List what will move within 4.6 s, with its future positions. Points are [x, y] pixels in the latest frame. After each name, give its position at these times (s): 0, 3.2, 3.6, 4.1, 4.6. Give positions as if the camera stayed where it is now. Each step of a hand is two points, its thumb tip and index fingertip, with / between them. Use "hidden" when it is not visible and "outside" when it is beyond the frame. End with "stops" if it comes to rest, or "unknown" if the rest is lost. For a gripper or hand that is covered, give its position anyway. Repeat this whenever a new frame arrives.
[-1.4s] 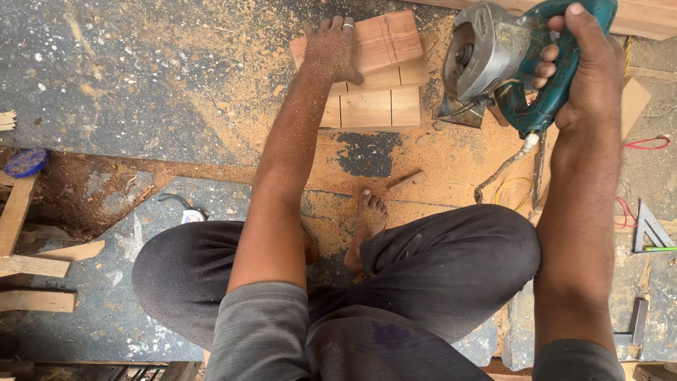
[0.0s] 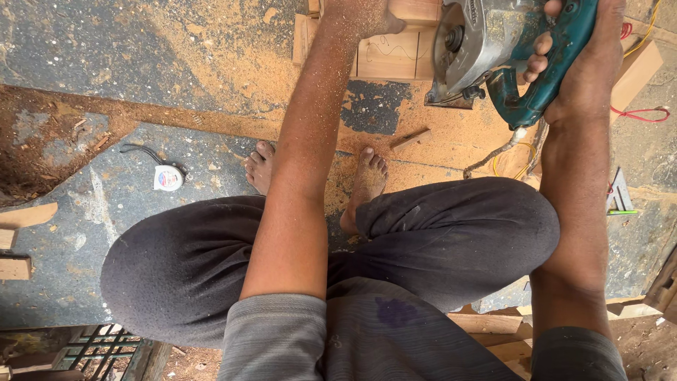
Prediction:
teal circular saw: [502, 53] [499, 34] [501, 26] [496, 10] outside
pinkish grooved wooden block: [407, 11] [404, 24] [407, 18] [400, 18] [391, 12]
left hand: [399, 31]/[381, 6] [395, 46]/[383, 10] [395, 48]/[383, 5] [392, 52]/outside [380, 53]/outside
right hand: [617, 7]/[555, 27] outside/[567, 0] outside outside outside

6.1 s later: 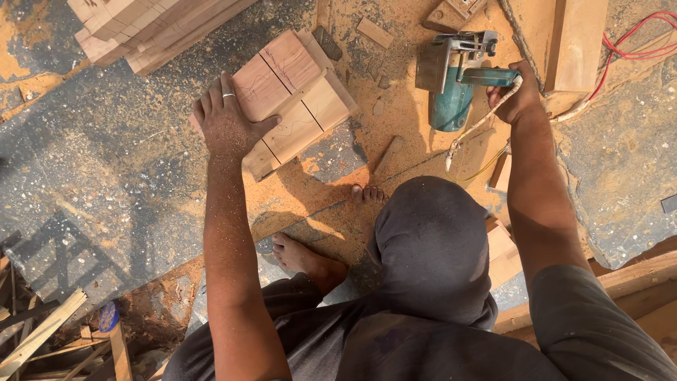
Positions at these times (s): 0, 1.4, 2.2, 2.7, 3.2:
pinkish grooved wooden block: [259, 85] [270, 78] [292, 104] stops
wooden marking gauge: [385, 159] [394, 157] [390, 146] [360, 102] [312, 113]
left hand: [278, 124]/[220, 75] [279, 145]/[228, 108] [297, 128]/[271, 115] [321, 141]/[306, 143] [304, 163]/[275, 148]
right hand: [513, 60]/[501, 71] [393, 172]/[397, 161] [389, 157]/[397, 151] [366, 114]/[359, 108] [313, 125]/[306, 127]

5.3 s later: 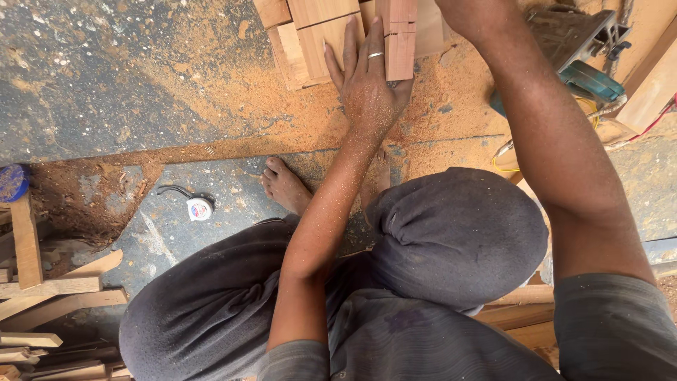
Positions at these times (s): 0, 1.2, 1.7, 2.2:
pinkish grooved wooden block: [399, 26] outside outside outside
wooden marking gauge: hidden hidden outside [524, 100]
left hand: [408, 69]/[372, 16] [410, 6]/outside outside outside

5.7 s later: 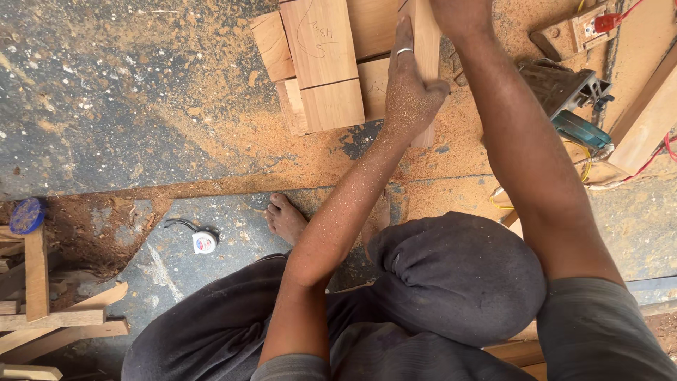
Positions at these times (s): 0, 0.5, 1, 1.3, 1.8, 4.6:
pinkish grooved wooden block: [425, 58] [362, 78] [194, 116] [198, 157] stops
tan grooved wooden block with pencil writing: [320, 48] [320, 48] [320, 48] [325, 43] [374, 36] [381, 35]
wooden marking gauge: hidden [476, 31] [444, 125] [369, 136] [431, 116] hidden
left hand: [438, 79]/[402, 16] [372, 105]/[326, 43] [250, 105]/[212, 85] [333, 109]/[310, 99] [413, 115]/[362, 77] [410, 68]/[357, 14]

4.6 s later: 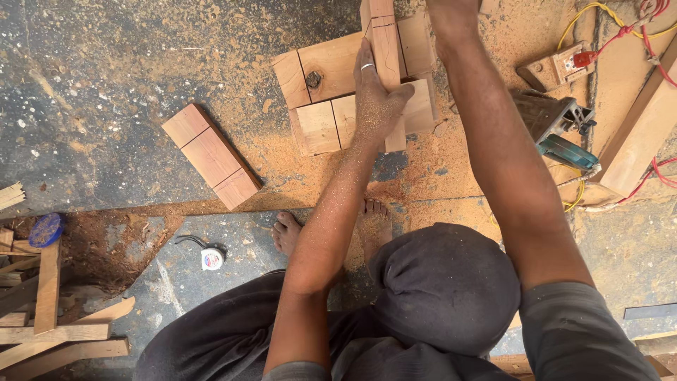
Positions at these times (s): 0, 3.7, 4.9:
tan grooved wooden block with pencil writing: [385, 58] [386, 53] [246, 105]
pale grooved wooden block: [347, 120] [347, 120] [401, 128]
left hand: [407, 83]/[360, 36] [405, 84]/[365, 35] [369, 147]/[327, 118]

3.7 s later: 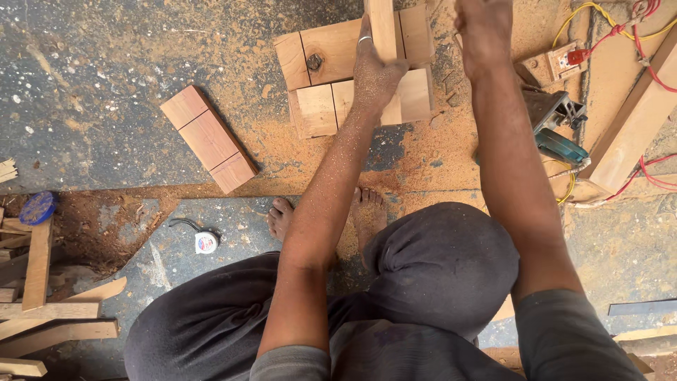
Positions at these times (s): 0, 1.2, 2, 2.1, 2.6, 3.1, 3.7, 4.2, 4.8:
tan grooved wooden block with pencil writing: [383, 37] [244, 87] stops
pale grooved wooden block: [345, 105] [396, 101] [368, 52] [370, 51] [373, 59] [378, 68] [370, 59] [361, 65] [390, 60]
wooden marking gauge: hidden [438, 148] [378, 88] [366, 91] [358, 95] [366, 50] [357, 71] [414, 6] [442, 47]
left hand: [401, 65]/[363, 16] [365, 121]/[324, 91] [387, 100]/[353, 67] [390, 101]/[351, 62] [386, 91]/[347, 50] [391, 107]/[352, 63] [387, 91]/[364, 71] [381, 105]/[346, 74] [371, 85]/[383, 45]
right hand: outside/[456, 11] [432, 125]/[437, 89] [398, 99]/[396, 76] [385, 100]/[381, 78] [376, 95]/[373, 78] [390, 59]/[390, 44] [380, 71]/[376, 55] outside [436, 72]/[431, 61]

